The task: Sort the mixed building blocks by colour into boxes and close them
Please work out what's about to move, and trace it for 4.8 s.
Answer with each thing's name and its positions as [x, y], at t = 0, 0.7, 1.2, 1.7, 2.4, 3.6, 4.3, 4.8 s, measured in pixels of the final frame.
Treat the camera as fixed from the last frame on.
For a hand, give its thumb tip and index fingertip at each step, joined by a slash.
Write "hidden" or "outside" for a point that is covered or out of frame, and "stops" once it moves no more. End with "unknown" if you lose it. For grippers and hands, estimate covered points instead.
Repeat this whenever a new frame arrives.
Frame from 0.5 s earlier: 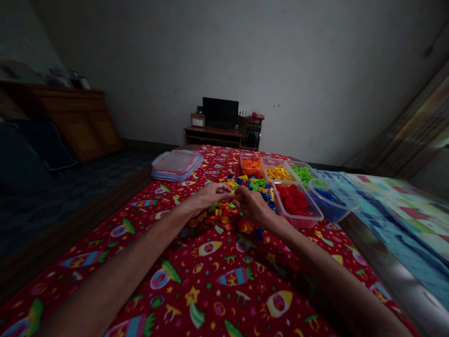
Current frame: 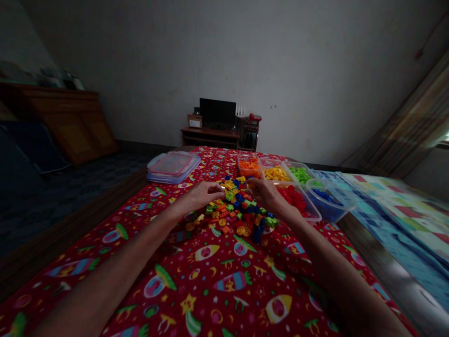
left hand: [227, 196]/[224, 197] [214, 211]/[220, 210] [216, 209]/[218, 210] [221, 211]/[222, 211] [218, 210]/[219, 215] [230, 200]/[229, 185] [209, 190]/[212, 188] [212, 199]/[214, 201]
right hand: [249, 190]/[248, 192] [273, 169]/[270, 172] [247, 198]/[247, 204] [230, 218]/[228, 218] [225, 218]/[226, 218] [230, 205]/[222, 195] [254, 155]/[253, 152] [252, 185]/[250, 191]

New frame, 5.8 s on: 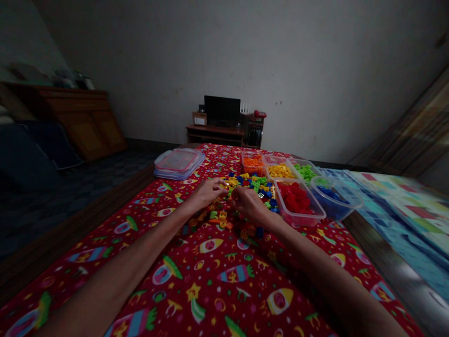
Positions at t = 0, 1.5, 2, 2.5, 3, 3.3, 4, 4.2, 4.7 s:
green building blocks: hidden hidden [225, 192] [224, 191] [233, 189] [278, 162] hidden hidden hidden
left hand: [228, 193]/[227, 189] [226, 190]/[226, 185] [229, 194]/[229, 194] [229, 196]/[228, 185] [238, 192]/[237, 187] [230, 186]/[232, 186] [218, 193]/[219, 190] [210, 200]/[211, 192] [214, 231]/[215, 203]
right hand: [235, 202]/[231, 198] [244, 193]/[240, 195] [242, 197]/[239, 201] [237, 200]/[235, 196] [238, 198]/[233, 189] [279, 166]/[277, 162] [307, 155]/[304, 156] [283, 167]/[279, 168] [249, 213]/[248, 218]

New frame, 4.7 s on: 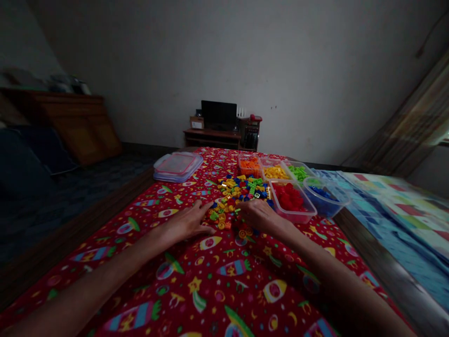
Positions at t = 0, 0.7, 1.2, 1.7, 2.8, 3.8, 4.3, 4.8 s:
green building blocks: hidden hidden [227, 195] [237, 196] [250, 192] hidden hidden hidden
left hand: [213, 230]/[214, 204] [227, 212]/[232, 202] [223, 199]/[226, 196] [234, 201]/[241, 197] [249, 191]/[245, 184] [229, 181]/[231, 179] [227, 194]/[233, 190] [222, 193]/[227, 188]
right hand: [245, 212]/[244, 217] [239, 211]/[236, 206] [237, 213]/[239, 209] [247, 204]/[244, 201] [244, 199]/[237, 190] [290, 158]/[286, 158] [246, 197]/[237, 191] [246, 199]/[238, 195]

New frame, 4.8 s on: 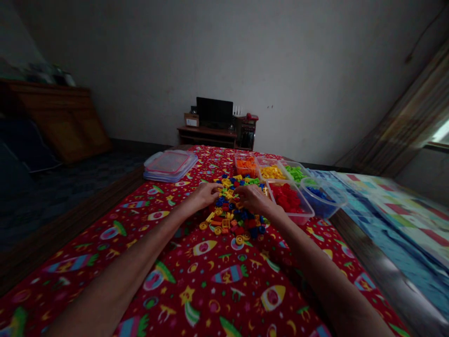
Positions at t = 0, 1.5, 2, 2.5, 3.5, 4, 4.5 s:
yellow building blocks: hidden [230, 194] [250, 177] [267, 164] hidden hidden hidden
left hand: [217, 194]/[223, 188] [231, 196]/[226, 201] [239, 199]/[225, 175] [221, 178]/[218, 168] [210, 211]/[210, 213] [214, 212]/[218, 209] [218, 210]/[219, 208]
right hand: [243, 201]/[235, 196] [232, 201]/[226, 197] [228, 206]/[226, 206] [262, 165]/[265, 169] [239, 207]/[236, 207] [240, 204]/[236, 203] [240, 210]/[236, 205]

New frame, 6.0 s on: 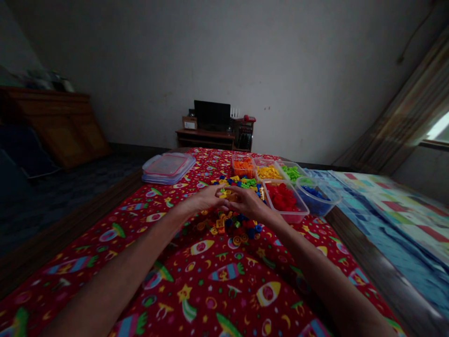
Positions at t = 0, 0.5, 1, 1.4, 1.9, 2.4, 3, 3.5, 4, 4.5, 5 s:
yellow building blocks: [224, 194] [233, 197] [265, 158] hidden hidden hidden hidden hidden hidden hidden hidden
right hand: [228, 204]/[223, 192] [236, 201]/[231, 194] [263, 162]/[263, 158] [266, 162]/[263, 164] [255, 193]/[253, 199] [238, 203]/[233, 203] [236, 193]/[235, 190] [274, 179]/[273, 176] [263, 197]/[254, 197] [252, 196]/[250, 198] [241, 201]/[236, 192]

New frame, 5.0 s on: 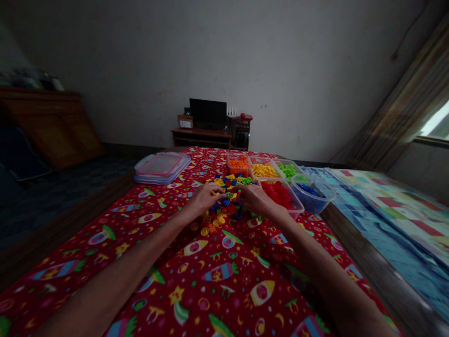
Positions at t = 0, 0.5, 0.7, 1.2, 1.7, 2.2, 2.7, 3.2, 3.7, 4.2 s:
blue building block: hidden [240, 187] [274, 168] hidden hidden hidden hidden hidden hidden hidden
blue building blocks: hidden hidden hidden hidden [205, 191] [191, 189] [196, 187] hidden hidden hidden
right hand: [236, 200]/[231, 191] [241, 192]/[238, 189] [275, 172]/[273, 168] [282, 171]/[278, 171] [227, 205]/[224, 206] [226, 191]/[222, 187] [222, 196]/[217, 190] [224, 194]/[219, 191] [221, 195]/[219, 196] [230, 189]/[225, 184]

